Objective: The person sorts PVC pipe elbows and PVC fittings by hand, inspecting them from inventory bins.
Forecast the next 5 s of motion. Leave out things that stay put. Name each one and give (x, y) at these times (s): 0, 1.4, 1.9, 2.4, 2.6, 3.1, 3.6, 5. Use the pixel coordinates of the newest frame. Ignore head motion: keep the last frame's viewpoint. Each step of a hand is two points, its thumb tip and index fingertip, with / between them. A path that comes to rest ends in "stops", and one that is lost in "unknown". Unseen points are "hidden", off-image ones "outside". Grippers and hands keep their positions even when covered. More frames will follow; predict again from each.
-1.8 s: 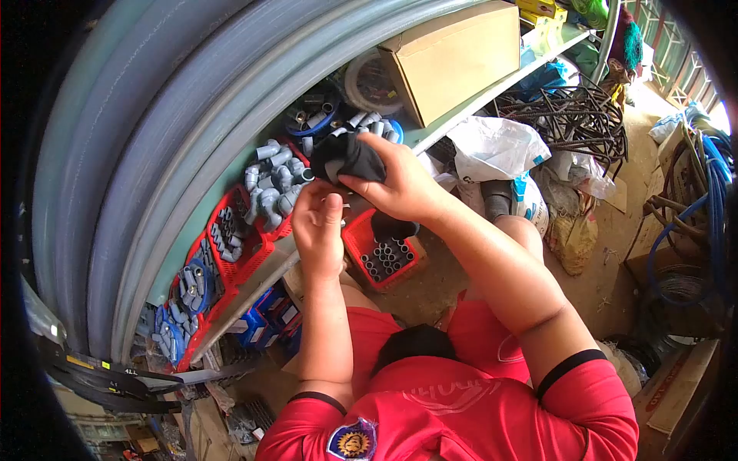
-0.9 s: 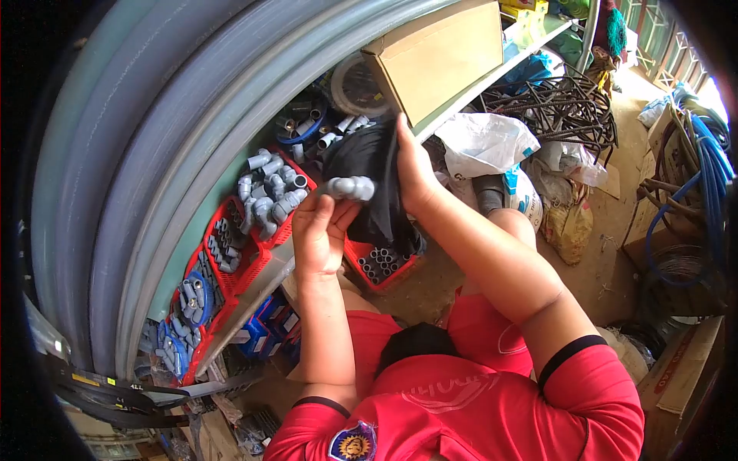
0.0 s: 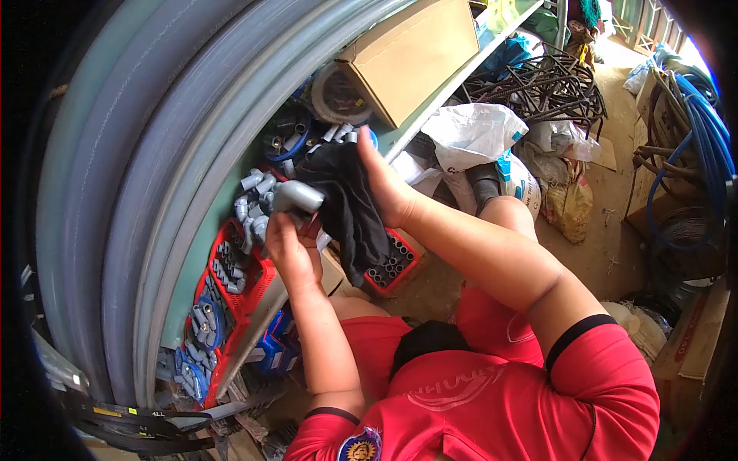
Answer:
black cloth: (348, 202) (369, 191) (345, 201) (357, 190) (384, 160) (412, 135) (410, 135) (416, 127)
gray U-shaped PVC elbow fitting: (299, 197) (327, 215) (303, 189) (329, 198) (354, 226) (363, 253) (368, 259) (373, 236)
left hand: (278, 214)/(286, 198) (327, 217)/(310, 207) (317, 208)/(277, 197) (337, 226)/(327, 205) (354, 249)/(347, 227) (365, 266)/(362, 249) (372, 267)/(371, 251) (374, 235)/(373, 230)
right hand: (347, 138)/(312, 165) (378, 131)/(358, 146) (323, 166)/(325, 162) (335, 171)/(343, 154) (377, 108)/(374, 112) (417, 77)/(401, 85) (409, 72)/(389, 74) (421, 90)/(395, 93)

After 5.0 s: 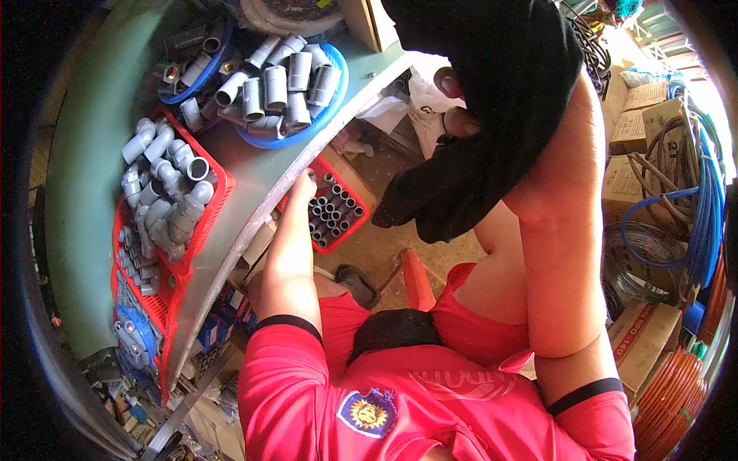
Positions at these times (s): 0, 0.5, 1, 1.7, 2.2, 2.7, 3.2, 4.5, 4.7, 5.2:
black cloth: (496, 109) (478, 115) (479, 127) (412, 73) (381, 109) (356, 114) (228, 265) (302, 317) (297, 315) (240, 275)
gray U-shaped PVC elbow fitting: (311, 180) (318, 192) (322, 187) (300, 220) stops
gray U-shaped PVC elbow fitting: hidden hidden hidden (140, 322) (147, 288) (151, 293) (144, 363) outside outside (259, 450)
left hand: (313, 181)/(311, 173) (324, 193)/(316, 185) (324, 187)/(323, 177) (258, 280)/(270, 270) (152, 283)/(138, 279) (158, 295)/(145, 293) (144, 336)/(123, 320) (343, 394)/(250, 360) (339, 397)/(251, 364) (296, 309)/(261, 298)
right hand: (540, 37)/(472, 10) (543, 46)/(473, 19) (557, 42)/(476, 18) outside (445, 41)/(363, 44) (412, 32)/(336, 48) (223, 286)/(169, 189) (303, 350)/(295, 254) (296, 341)/(269, 251) (253, 317)/(241, 207)

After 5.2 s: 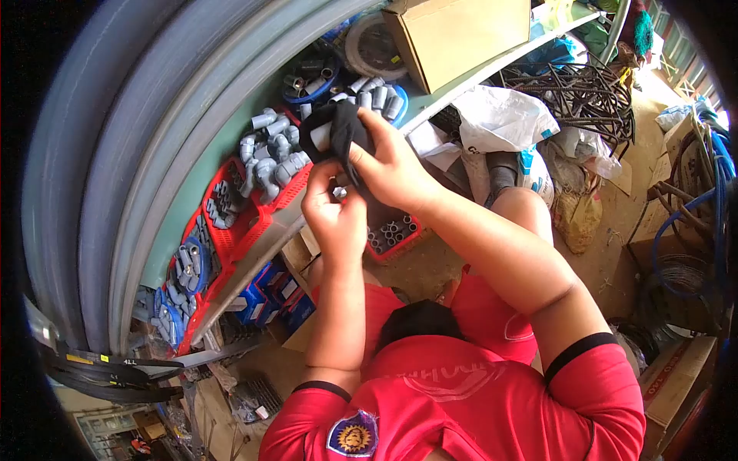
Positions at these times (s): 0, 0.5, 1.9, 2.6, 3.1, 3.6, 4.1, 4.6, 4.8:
black cloth: (344, 134) (372, 126) (396, 193) (342, 162) (357, 183) (444, 113) (443, 107) (433, 108) (430, 107)
gray U-shaped PVC elbow fitting: (329, 150) (366, 152) (349, 190) (317, 164) (320, 186) (365, 214) (365, 207) (371, 210) (372, 209)
left hand: (358, 175)/(344, 162) (359, 166)/(344, 146) (338, 194)/(316, 149) (327, 191)/(308, 166) (338, 210)/(330, 178) (363, 226)/(361, 210) (359, 218)/(366, 205) (363, 219)/(368, 207) (366, 220)/(372, 209)
right hand: (342, 149)/(353, 112) (370, 104)/(363, 117) (349, 154)/(353, 162) (346, 184)/(339, 140) (349, 188)/(340, 143) (436, 65)/(439, 56) (444, 52)/(442, 53) (423, 53)/(428, 61) (421, 55)/(425, 62)

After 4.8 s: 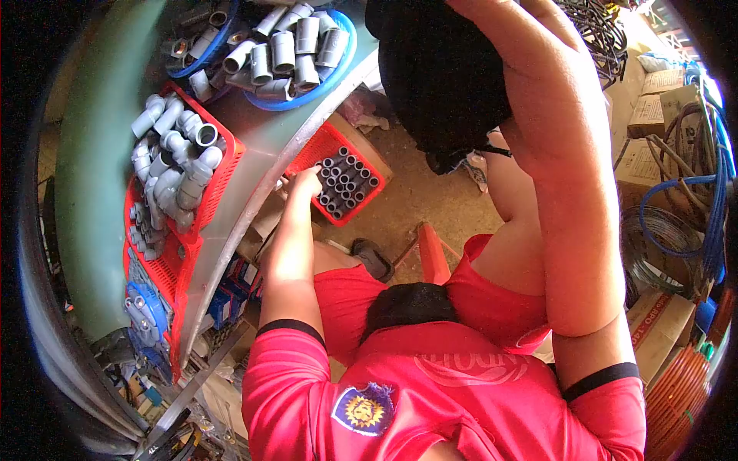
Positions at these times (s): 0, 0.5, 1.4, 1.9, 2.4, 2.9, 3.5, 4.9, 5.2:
black cloth: (438, 75) (439, 73) (470, 31) (387, 53) (238, 283) (404, 171) (328, 194) (352, 234) (263, 230)
gray U-shaped PVC elbow fitting: hidden hidden (146, 247) (147, 266) (237, 304) (339, 256) (284, 279) (199, 290) (234, 298)
left hand: (315, 184)/(320, 167) (302, 180)/(306, 167) (158, 245)/(147, 239) (155, 262)/(136, 260) (245, 296)/(187, 269) (391, 286)/(316, 244) (325, 280)/(253, 244) (183, 338)/(156, 293) (225, 311)/(190, 263)
right hand: outside outside outside outside (243, 312)/(207, 226) (492, 53)/(382, 70) (289, 240)/(302, 133) (367, 98)/(284, 112) (315, 340)/(243, 126)

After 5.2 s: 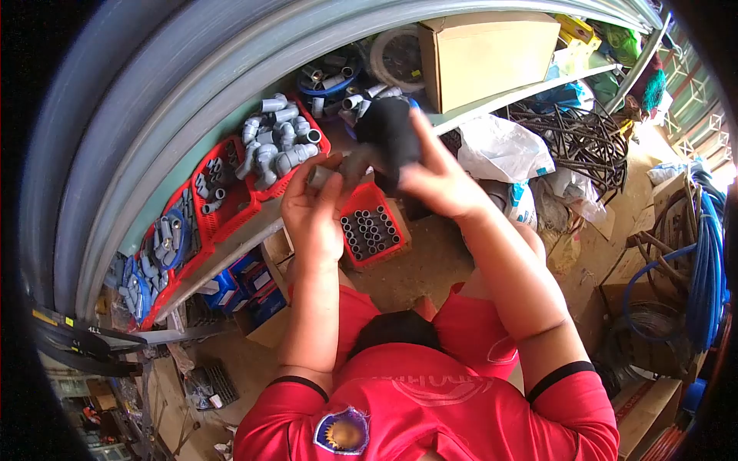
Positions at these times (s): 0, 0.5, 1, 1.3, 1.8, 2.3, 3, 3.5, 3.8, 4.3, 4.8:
black cloth: (390, 135) (398, 172) (407, 172) (387, 149) (389, 162) (406, 184) (397, 191) (397, 189) (402, 197) (469, 143) (505, 142)
gray U-shaped PVC elbow fitting: (348, 167) (363, 184) (368, 160) (374, 176) (346, 169) (378, 148) (387, 127) (379, 130) (381, 140) (381, 179) (363, 195)
left hand: (333, 177)/(325, 153) (329, 166)/(356, 159) (334, 178)/(339, 156) (363, 177)/(353, 149) (319, 169)/(314, 141) (340, 165)/(340, 151) (396, 180)/(387, 160) (369, 166)/(349, 145) (374, 193)/(381, 170) (370, 211)/(370, 184) (353, 210)/(362, 192)
right hand: (392, 168)/(391, 113) (392, 163)/(390, 153) (410, 134)/(392, 119) (386, 163)/(379, 133) (375, 161)/(384, 128) (436, 117)/(383, 118) (416, 121)/(388, 131) (406, 128)/(382, 134) (407, 131)/(377, 140) (501, 93)/(471, 100) (545, 96)/(516, 92)

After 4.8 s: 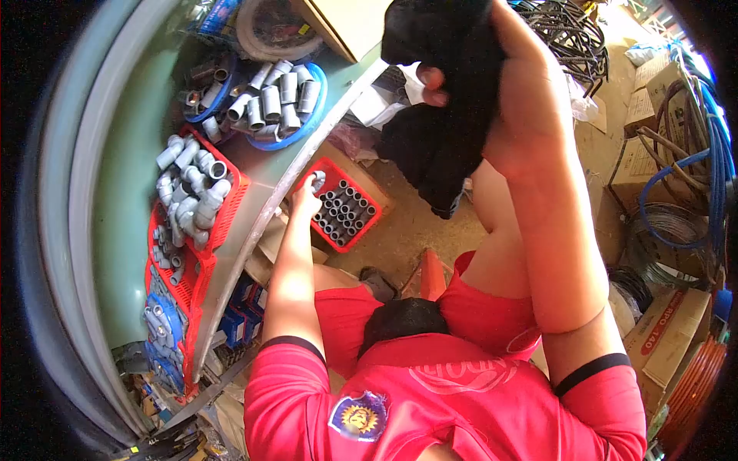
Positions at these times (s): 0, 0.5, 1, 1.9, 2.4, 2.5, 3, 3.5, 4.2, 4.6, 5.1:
black cloth: (444, 98) (468, 78) (435, 78) (342, 103) (299, 154) (308, 151) (199, 308) (222, 222) (309, 204) (230, 217) (269, 171)
gray U-shaped PVC elbow fitting: (316, 181) (331, 183) (337, 185) (289, 255) (289, 255) (289, 255) hidden hidden hidden hidden hidden
gray U-shaped PVC elbow fitting: hidden hidden hidden (170, 277) (175, 265) (175, 265) (205, 324) (213, 275) (244, 277) (234, 255) (221, 226)
left hand: (313, 200)/(314, 177) (332, 198)/(334, 178) (337, 199)/(339, 179) (174, 265)/(169, 259) (182, 269)/(170, 258) (180, 264)/(172, 255) (210, 295)/(210, 278) (251, 271)/(221, 229) (281, 275)/(239, 211) (255, 243)/(230, 192) (229, 248)/(202, 212)
right hand: outside/(434, 3) outside outside (399, 42)/(351, 31) (352, 48)/(281, 53) (356, 54)/(287, 62) (225, 330)/(175, 290) (200, 231)/(206, 169) (276, 108)/(294, 168) (202, 269)/(201, 135) (247, 159)/(248, 130)

